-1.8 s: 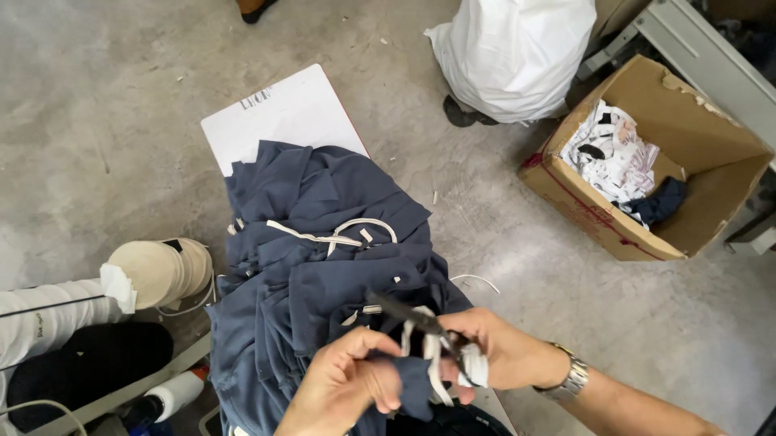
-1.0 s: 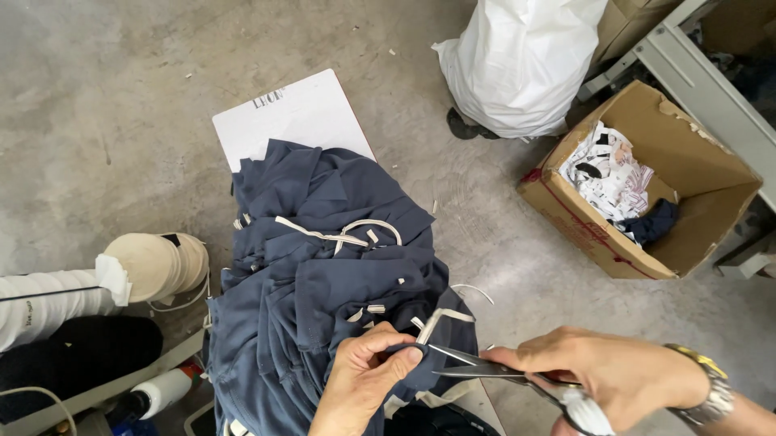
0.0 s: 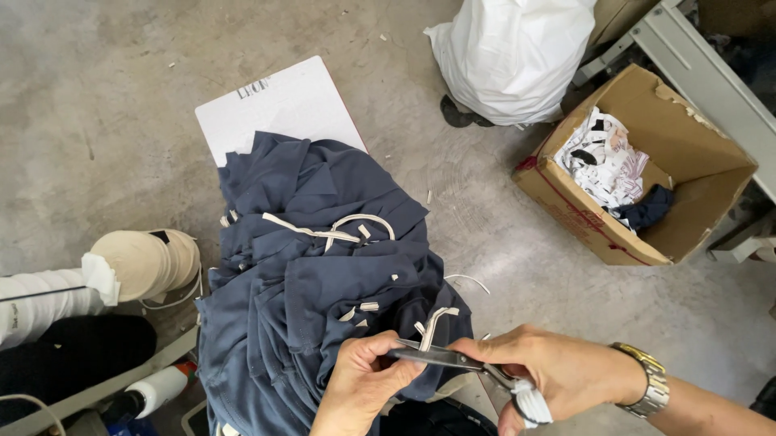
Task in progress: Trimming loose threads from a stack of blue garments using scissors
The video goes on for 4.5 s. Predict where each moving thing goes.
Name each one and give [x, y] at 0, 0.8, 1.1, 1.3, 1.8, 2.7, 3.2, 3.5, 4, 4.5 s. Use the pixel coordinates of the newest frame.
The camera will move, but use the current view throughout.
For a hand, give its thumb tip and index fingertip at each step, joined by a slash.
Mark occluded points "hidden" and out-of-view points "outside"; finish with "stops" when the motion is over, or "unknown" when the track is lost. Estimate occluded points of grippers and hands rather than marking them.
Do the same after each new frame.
scissors with white-wrapped handle: [470, 363] [509, 356] [488, 358] [489, 355] [470, 358] [515, 264] [479, 296] [488, 291] [427, 298] [487, 242]
blue garment with cream trim: [422, 378] [426, 361] [434, 365] [437, 364] [434, 371] [371, 301] [348, 299] stops
blue garment with cream trim: hidden hidden hidden hidden hidden [448, 335] [451, 341] [446, 334] [436, 342] [444, 310]
left hand: [429, 360]/[422, 365] [413, 342]/[415, 344] [427, 351]/[428, 349] [431, 349]/[432, 345] [434, 353]/[436, 350] [340, 319]/[336, 311] [416, 326]/[433, 312] [409, 314]/[412, 307] [396, 319]/[417, 318] [396, 351]/[394, 355]
right hand: outside/[438, 353] [546, 429]/[471, 341] [519, 435]/[454, 363] [520, 430]/[452, 354] outside/[436, 350] [488, 300]/[493, 280] [462, 321]/[468, 306] [473, 321]/[479, 305] [432, 324]/[420, 293] [487, 274]/[472, 254]

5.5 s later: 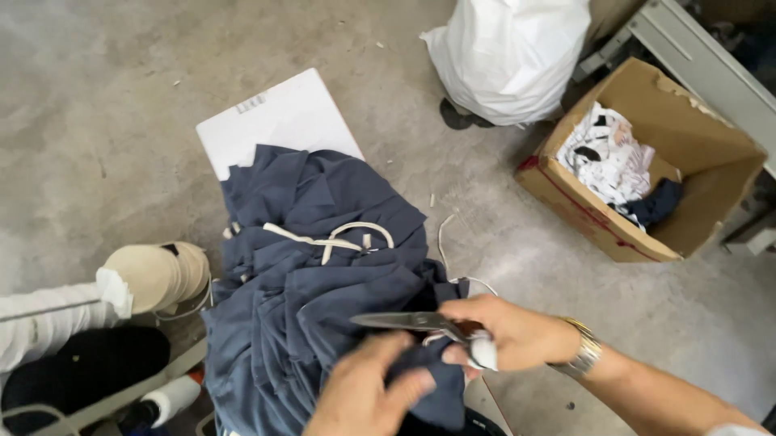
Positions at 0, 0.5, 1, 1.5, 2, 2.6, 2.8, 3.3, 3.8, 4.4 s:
scissors with white-wrapped handle: [430, 322] [469, 314] [481, 352] [463, 347] [509, 328] [487, 348] [480, 350] [475, 347] [468, 349] [505, 244]
blue garment with cream trim: [434, 373] [438, 349] [432, 363] [437, 365] [438, 351] [431, 365] [436, 370] [437, 368] [429, 370] [391, 336]
left hand: [424, 373]/[420, 347] [410, 343]/[418, 335] [417, 346]/[420, 338] [430, 353]/[429, 350] [427, 350]/[429, 343] [420, 350]/[420, 343] [432, 359]/[433, 350] [434, 353]/[434, 349] [427, 360]/[426, 347] [345, 329]/[343, 328]
right hand: [445, 355]/[439, 344] [476, 362]/[449, 303] [513, 422]/[447, 338] [498, 428]/[436, 350] [539, 394]/[478, 315] [526, 416]/[454, 347] [509, 422]/[442, 348] [507, 421]/[448, 348] [503, 426]/[437, 346] [489, 285]/[488, 262]

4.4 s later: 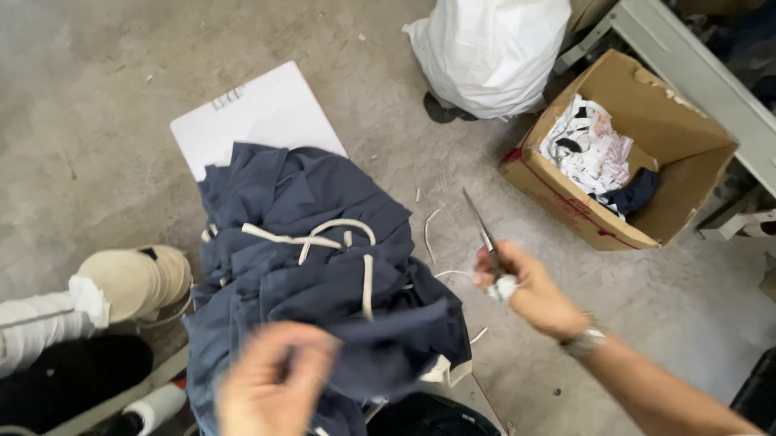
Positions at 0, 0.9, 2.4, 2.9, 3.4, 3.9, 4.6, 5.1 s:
scissors with white-wrapped handle: [490, 246] [430, 376] hidden hidden [445, 303] [462, 291] [447, 297] [434, 285]
blue garment with cream trim: [376, 345] [329, 302] stops
blue garment with cream trim: hidden [398, 339] hidden hidden hidden [439, 350] [436, 348] [436, 344]
left hand: [328, 342]/[325, 341] [379, 358]/[384, 354] unknown
right hand: [475, 288]/[474, 264] [421, 400]/[405, 343] unknown

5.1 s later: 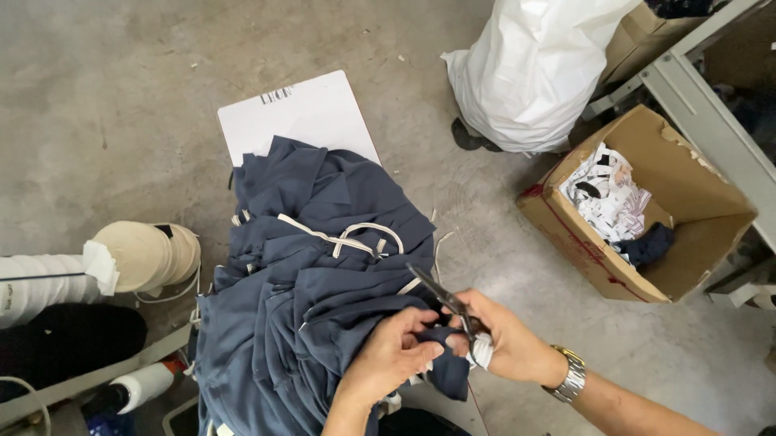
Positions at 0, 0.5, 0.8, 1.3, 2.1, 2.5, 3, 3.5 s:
scissors with white-wrapped handle: [451, 303] [458, 312] [481, 338] [479, 348] [481, 360] [517, 385] [489, 327] [361, 297]
blue garment with cream trim: [445, 361] [445, 357] [446, 359] [448, 362] [453, 366] [456, 357] [396, 356] [343, 341]
left hand: [442, 345]/[437, 335] [440, 334]/[441, 329] [440, 337]/[441, 333] [447, 340]/[450, 337] [453, 348]/[456, 345] [454, 348]/[457, 335] [331, 371]/[262, 334] outside/[234, 400]
right hand: [449, 342]/[448, 317] [455, 356]/[456, 322] [498, 402]/[465, 321] [491, 410]/[459, 333] [496, 404]/[466, 342] [502, 401]/[493, 346] [450, 360]/[466, 324] [361, 337]/[362, 282]

